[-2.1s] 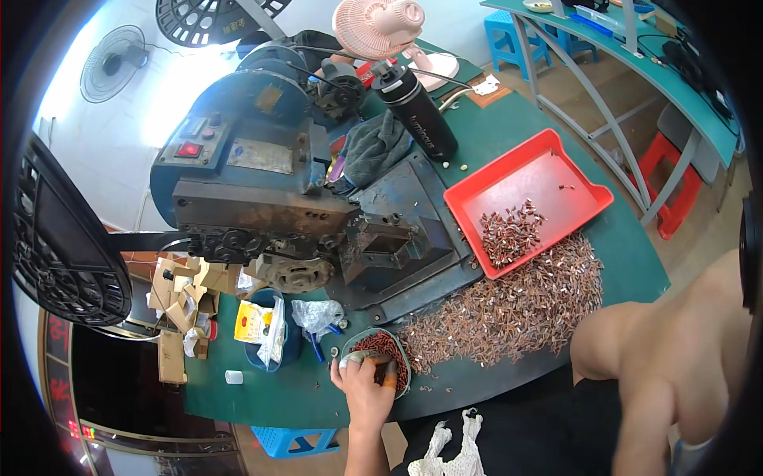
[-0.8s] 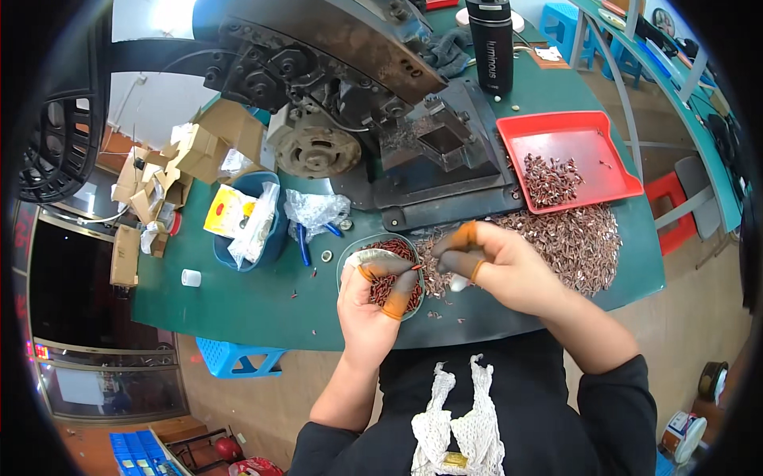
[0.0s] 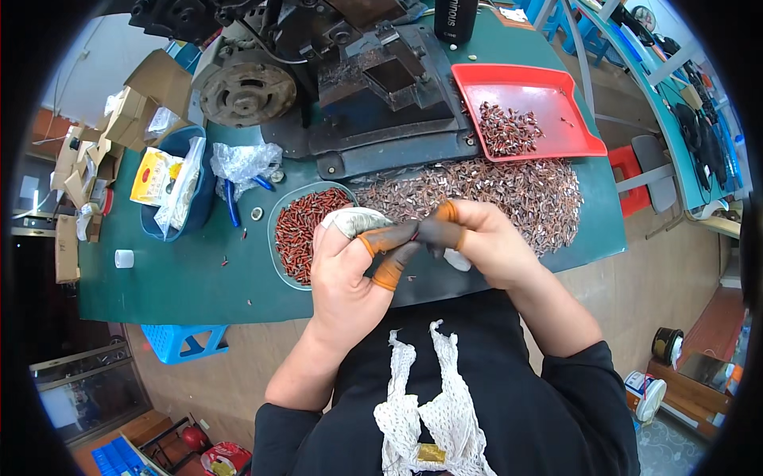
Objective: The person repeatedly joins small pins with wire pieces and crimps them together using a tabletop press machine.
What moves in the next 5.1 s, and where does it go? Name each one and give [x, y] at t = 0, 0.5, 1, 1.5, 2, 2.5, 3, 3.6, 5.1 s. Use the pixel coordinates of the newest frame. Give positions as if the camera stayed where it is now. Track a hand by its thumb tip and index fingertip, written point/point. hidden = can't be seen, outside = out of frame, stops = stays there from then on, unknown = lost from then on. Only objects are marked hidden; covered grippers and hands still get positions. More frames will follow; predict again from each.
small red pin: [416, 236] [392, 250] [395, 250] [408, 210] [390, 54] [395, 43] [398, 43] [394, 45] hidden
small copper wire piece: hidden [440, 272] [451, 234] [460, 192] [397, 50] [402, 45] [404, 43] [399, 44] hidden
left hand: [409, 253]/[401, 229] [390, 261]/[377, 249] [392, 260]/[377, 249] [398, 227]/[387, 213] [386, 78]/[373, 67] [390, 67]/[377, 58] [396, 72]/[381, 64] [394, 71]/[379, 65] [334, 219]/[324, 209]
right hand: [425, 236]/[422, 238] [464, 271]/[456, 261] [450, 304]/[444, 282] [472, 183]/[472, 176] [415, 42]/[414, 41] [410, 45]/[416, 43] [412, 49]/[418, 45] [410, 48]/[415, 45] [501, 129]/[500, 102]

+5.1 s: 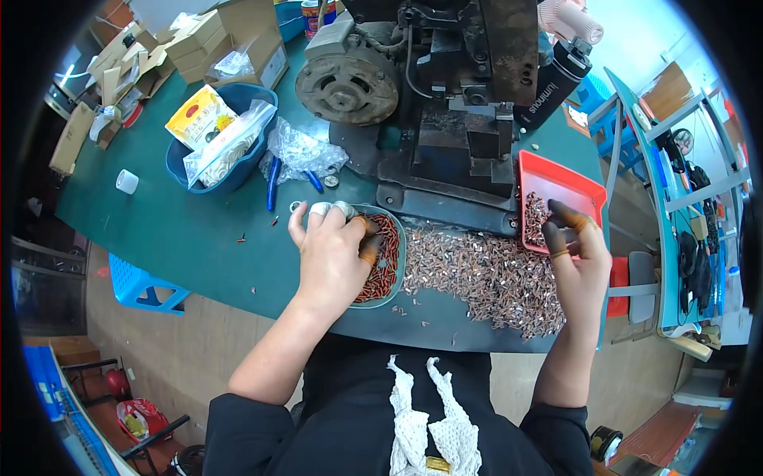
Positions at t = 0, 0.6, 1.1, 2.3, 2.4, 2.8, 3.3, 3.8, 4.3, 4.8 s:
small red pin: hidden hidden [443, 289] [482, 268] [483, 263] [492, 163] [503, 118] [505, 117] [499, 112] hidden
small copper wire piece: hidden hidden hidden hidden hidden [508, 185] [505, 115] [506, 116] [503, 111] hidden
left hand: [372, 245]/[367, 231] [404, 269]/[408, 257] [438, 304]/[440, 281] [476, 273]/[475, 261] [477, 269]/[476, 257] [478, 173]/[478, 165] [483, 139]/[481, 132] [487, 135]/[482, 134] [480, 137]/[483, 127] [358, 248]/[352, 222]
right hand: [550, 227]/[558, 205] [427, 261]/[423, 260] [451, 287]/[444, 291] [476, 289]/[485, 275] [475, 284]/[485, 271] [512, 196]/[516, 190] [509, 129]/[514, 126] [510, 133]/[514, 126] [506, 127]/[503, 119] [572, 279]/[582, 259]

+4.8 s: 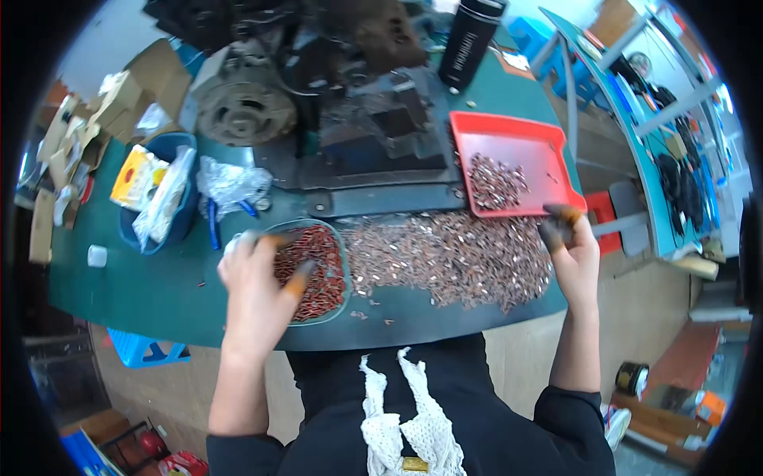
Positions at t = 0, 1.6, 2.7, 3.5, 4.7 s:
small red pin: hidden [331, 253] hidden [376, 324] [399, 104]
small copper wire piece: hidden hidden hidden [465, 308] [404, 95]
left hand: [302, 263]/[288, 240] [324, 263]/[319, 253] [380, 346]/[383, 328] [374, 333]/[366, 318] [387, 126]/[379, 116]
right hand: [542, 235]/[549, 211] [395, 276]/[393, 260] [393, 335]/[390, 330] [473, 319]/[483, 313] [417, 96]/[417, 100]

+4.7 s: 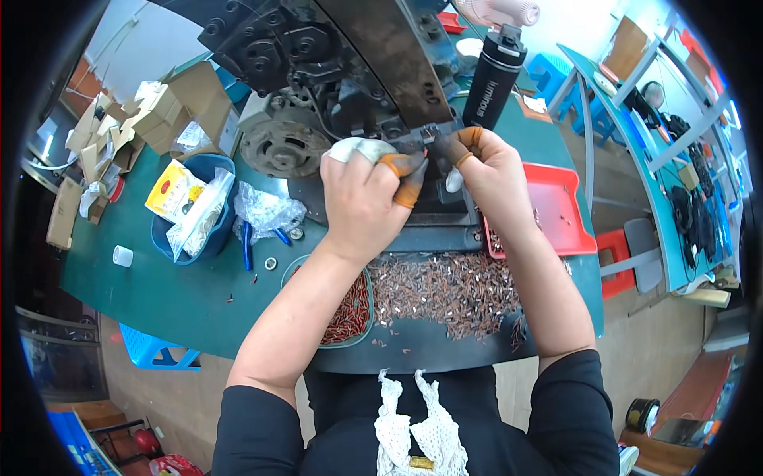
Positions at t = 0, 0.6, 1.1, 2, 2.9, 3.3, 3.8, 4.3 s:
small red pin: [426, 152] [433, 137] [435, 136] hidden hidden hidden hidden hidden
small red pin: hidden hidden hidden hidden [345, 287] [360, 297] [367, 322] [372, 326]
left hand: [415, 172]/[409, 163] [423, 163]/[415, 157] [423, 159]/[416, 156] [349, 295]/[338, 274] [338, 306]/[334, 288] [353, 310]/[350, 293] [367, 331]/[357, 319] [370, 335]/[360, 322]
right hand: [442, 145]/[442, 148] [444, 141]/[441, 145] [443, 139]/[442, 144] [512, 252]/[517, 243] [357, 299]/[357, 287] [369, 306]/[369, 299] [524, 353]/[529, 346] [519, 360]/[527, 349]

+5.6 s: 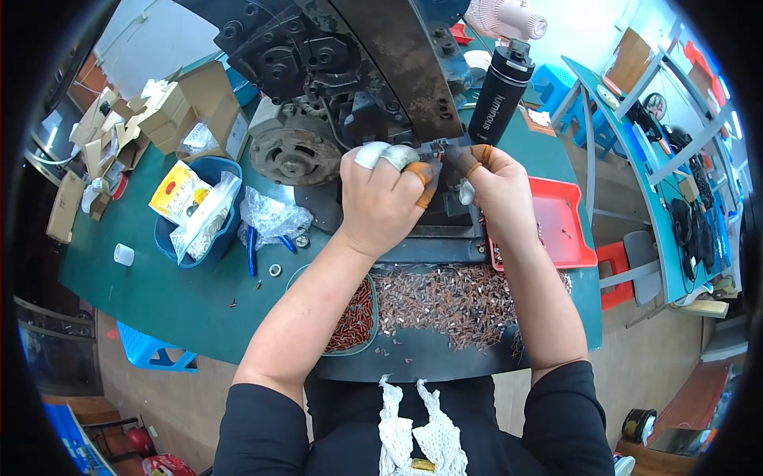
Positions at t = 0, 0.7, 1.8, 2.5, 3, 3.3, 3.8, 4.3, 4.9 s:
small red pin: hidden hidden hidden hidden hidden [390, 326] [399, 353] [410, 343] [432, 192]
small copper wire piece: hidden hidden hidden hidden hidden hidden hidden [519, 340] [472, 185]
left hand: [429, 177]/[422, 172] [430, 172]/[423, 168] [357, 288]/[349, 279] [354, 286]/[345, 278] [365, 321]/[360, 309] [382, 338]/[375, 320] [398, 358]/[390, 349] [404, 349]/[399, 339] [419, 210]/[416, 204]
right hand: [452, 153]/[449, 156] [450, 152]/[452, 159] [642, 369]/[595, 339] [657, 380]/[641, 411] [392, 320]/[387, 309] [398, 323]/[391, 323] [530, 356]/[536, 349] [524, 346]/[530, 339] [483, 198]/[491, 196]

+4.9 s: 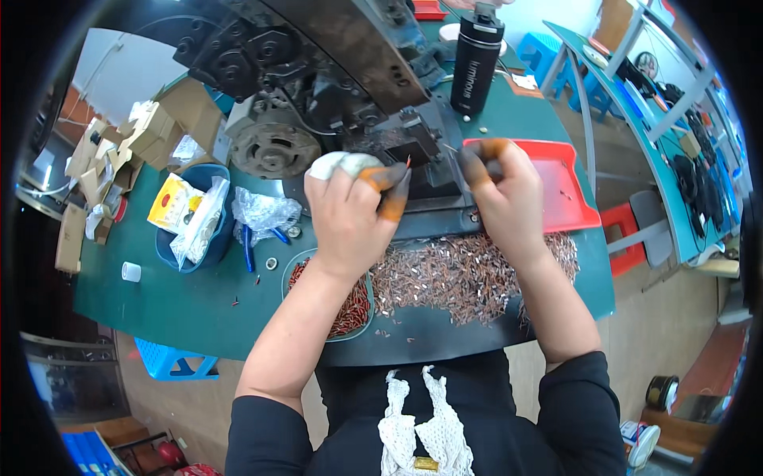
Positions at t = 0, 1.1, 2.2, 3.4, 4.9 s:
small red pin: [408, 161] [415, 118] hidden hidden hidden
small copper wire piece: [451, 149] [416, 113] hidden hidden hidden
small red pin: hidden hidden [353, 266] [366, 309] [402, 159]
small copper wire piece: hidden hidden hidden [527, 331] [419, 127]
left hand: [399, 181]/[392, 174] [407, 144]/[399, 135] [344, 278]/[342, 267] [367, 319]/[354, 310] [393, 176]/[383, 167]
right hand: [464, 161]/[473, 158] [431, 131]/[439, 121] [483, 257]/[485, 245] [535, 336]/[541, 329] [429, 129]/[441, 119]

